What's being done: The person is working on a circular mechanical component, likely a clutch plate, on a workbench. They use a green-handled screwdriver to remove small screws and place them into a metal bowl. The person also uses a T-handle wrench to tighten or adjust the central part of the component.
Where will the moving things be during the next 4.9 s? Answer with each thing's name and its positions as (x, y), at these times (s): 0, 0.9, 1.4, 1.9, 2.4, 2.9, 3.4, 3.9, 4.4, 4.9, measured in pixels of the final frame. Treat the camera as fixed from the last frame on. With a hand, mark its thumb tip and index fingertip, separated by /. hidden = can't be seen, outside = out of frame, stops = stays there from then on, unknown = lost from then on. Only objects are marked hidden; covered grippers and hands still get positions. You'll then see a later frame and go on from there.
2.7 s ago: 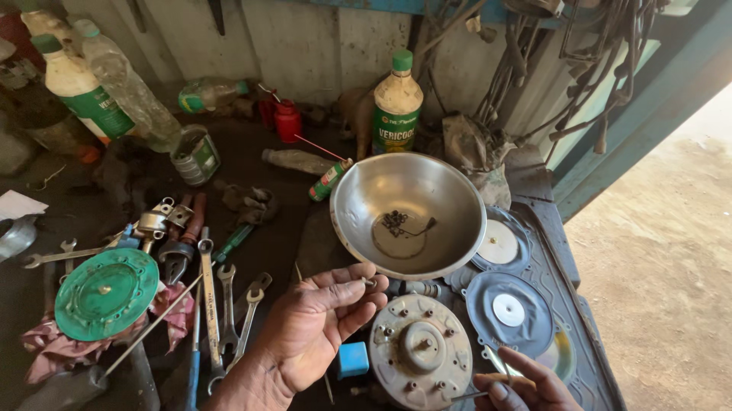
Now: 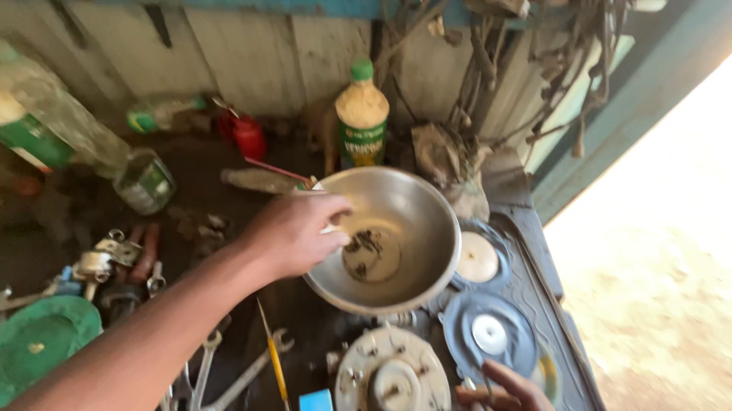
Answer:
thin metal Allen key: (487, 388) outside outside outside outside outside outside outside outside outside
left hand: (341, 240)/(348, 214) outside outside outside outside outside outside outside outside outside
right hand: (476, 398)/(488, 364) outside/(426, 406) outside/(429, 393) outside outside/(450, 399) outside/(417, 392) outside outside outside outside/(454, 390)

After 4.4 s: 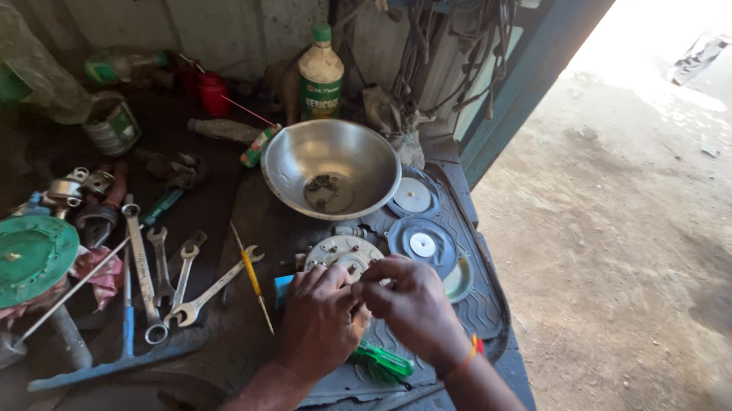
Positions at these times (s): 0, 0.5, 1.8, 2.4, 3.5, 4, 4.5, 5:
thin metal Allen key: (372, 287) (377, 293) (373, 281) (417, 230) (380, 249) (376, 252) stops
left hand: (368, 308)/(358, 298) (372, 307)/(363, 296) (370, 304)/(372, 293) (380, 306)/(365, 300) (373, 305)/(367, 297) (377, 305)/(364, 297) (371, 304)/(364, 294) (347, 214)/(329, 219)
right hand: (362, 284)/(364, 286) (402, 267)/(396, 255) (374, 283)/(373, 259) (421, 237)/(420, 219) (381, 237)/(380, 222) (380, 253)/(374, 242) (380, 231)/(380, 225) (381, 260)/(376, 242)

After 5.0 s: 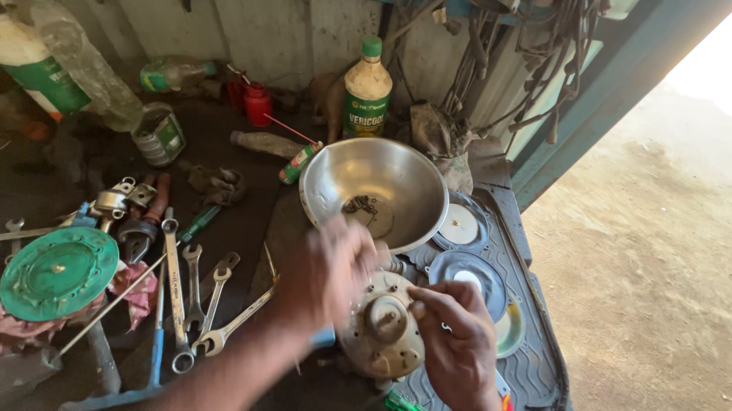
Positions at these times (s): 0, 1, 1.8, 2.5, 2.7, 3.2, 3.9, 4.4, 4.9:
thin metal Allen key: (413, 304) (428, 290) (433, 286) (411, 302) (429, 293) (413, 301) (413, 295) (431, 285) (473, 252)
left hand: (385, 253)/(365, 256) (418, 318)/(411, 298) (412, 303)/(407, 297) (403, 303)/(407, 292) (409, 307)/(408, 301) (412, 308)/(407, 292) (405, 300)/(403, 292) (403, 296)/(403, 294) (418, 298)/(406, 297)
right hand: (420, 309)/(416, 287) (446, 275)/(441, 264) (450, 283)/(448, 267) (421, 308)/(415, 292) (446, 287)/(443, 267) (424, 292)/(412, 283) (414, 284)/(417, 262) (424, 294)/(426, 264) (481, 259)/(483, 244)

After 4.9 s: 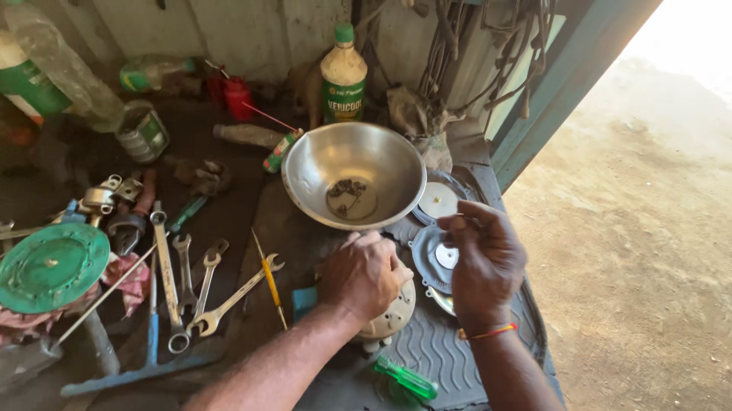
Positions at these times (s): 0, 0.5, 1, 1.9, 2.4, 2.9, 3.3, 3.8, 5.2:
thin metal Allen key: (451, 217) (453, 315) (454, 311) (396, 245) (386, 246) (374, 248) (382, 266) (391, 256) (386, 262)
small dark screw: hidden (402, 267) (381, 241) (344, 196) hidden hidden hidden hidden hidden
left hand: (404, 265)/(393, 265) (405, 268)/(397, 264) (416, 255)/(397, 253) (343, 201)/(335, 195) (339, 307)/(311, 256) (334, 302)/(312, 257) (328, 306)/(320, 262) (327, 298)/(317, 261) (333, 298)/(321, 261)
right hand: (458, 222)/(460, 209) (465, 316)/(468, 302) (463, 316)/(466, 303) (408, 238)/(413, 213) (390, 237)/(391, 214) (381, 236)/(371, 225) (380, 275)/(378, 253) (417, 243)/(413, 230) (389, 257)/(385, 250)

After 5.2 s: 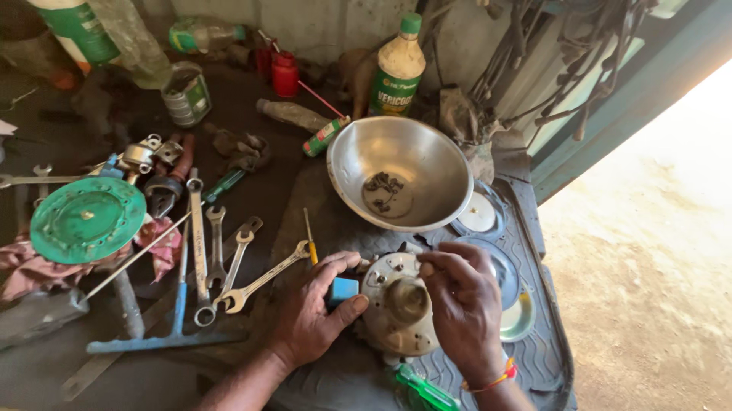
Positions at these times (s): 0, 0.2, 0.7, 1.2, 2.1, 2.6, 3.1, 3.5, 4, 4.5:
thin metal Allen key: (423, 272) (428, 268) (422, 272) (421, 274) (426, 265) (424, 268) (432, 260) (420, 270) (426, 262) (427, 254)
left hand: (363, 300)/(353, 259) (362, 299)/(352, 257) (362, 298)/(352, 258) (362, 298)/(350, 257) (361, 300)/(349, 258) (359, 299)/(349, 258) (361, 300)/(350, 260) (365, 300)/(349, 256) (416, 277)/(419, 264) (423, 265)/(418, 260)
right hand: (427, 267)/(423, 259) (452, 266)/(449, 248) (425, 270)/(422, 265) (433, 246)/(427, 247) (427, 258)/(423, 255) (444, 237)/(433, 237) (459, 255)/(452, 241) (420, 255)/(424, 256) (438, 278)/(427, 269) (432, 226)/(431, 231)

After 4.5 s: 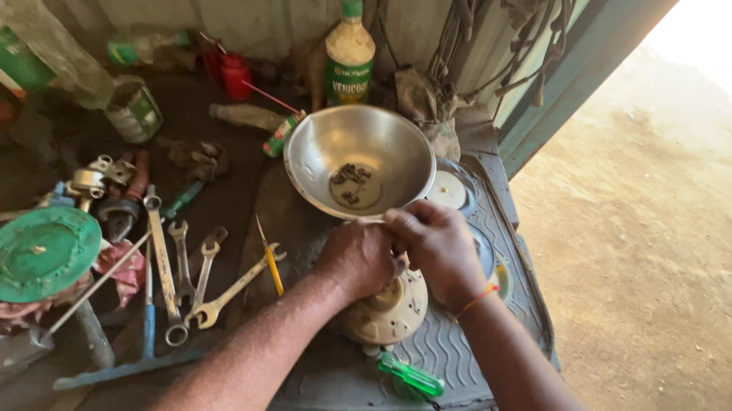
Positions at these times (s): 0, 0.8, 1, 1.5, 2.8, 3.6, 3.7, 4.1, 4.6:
thin metal Allen key: (396, 243) (396, 240) (400, 242) (459, 299) (460, 320) (456, 316) (457, 295) (391, 248) (375, 249)
small dark screw: (397, 258) (397, 254) hidden hidden hidden (370, 172) (367, 174) hidden hidden
left hand: (395, 255)/(390, 251) (406, 262)/(395, 252) (401, 265)/(395, 255) (412, 265)/(389, 249) (394, 270)/(389, 260) (357, 182)/(350, 176) (355, 187)/(346, 178) (328, 224)/(315, 219) (338, 320)/(303, 252)
right hand: (396, 214)/(397, 219) (400, 220)/(404, 226) (401, 236)/(400, 218) (465, 304)/(464, 297) (459, 323)/(461, 315) (470, 309)/(477, 291) (465, 294)/(474, 274) (406, 239)/(410, 217) (384, 239)/(387, 217)

